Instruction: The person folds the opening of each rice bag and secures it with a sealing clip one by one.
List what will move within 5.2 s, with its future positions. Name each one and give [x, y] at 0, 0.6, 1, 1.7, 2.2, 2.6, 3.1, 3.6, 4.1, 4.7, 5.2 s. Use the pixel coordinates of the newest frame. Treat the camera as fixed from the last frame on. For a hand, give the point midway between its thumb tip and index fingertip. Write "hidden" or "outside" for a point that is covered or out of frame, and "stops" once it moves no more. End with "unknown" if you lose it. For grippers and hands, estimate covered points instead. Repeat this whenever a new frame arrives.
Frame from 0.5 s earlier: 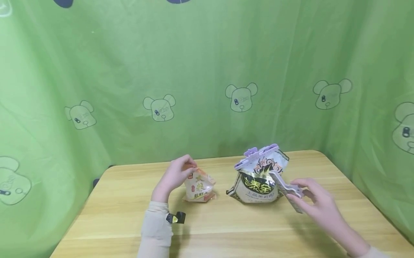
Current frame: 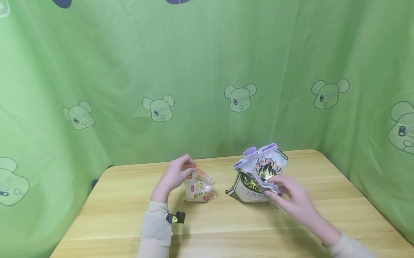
gray sealing clip: [260, 185] [243, 179] [229, 179] [216, 175] [214, 179] [211, 180] [209, 180] [206, 179] [205, 178] stops
left hand: [206, 167] [206, 167] [205, 167] [204, 166] [203, 167] [202, 167] [201, 167] [202, 169] [201, 169] [201, 168] [195, 162]
right hand: [277, 188] [257, 183] [245, 183] [233, 178] [231, 182] [228, 183] [226, 183] [223, 182] [222, 181] stops

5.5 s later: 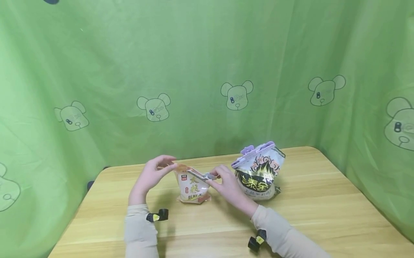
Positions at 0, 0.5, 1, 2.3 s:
gray sealing clip: [202, 176] [201, 176] [201, 176] [191, 170]
right hand: [218, 177] [218, 177] [217, 177] [209, 172]

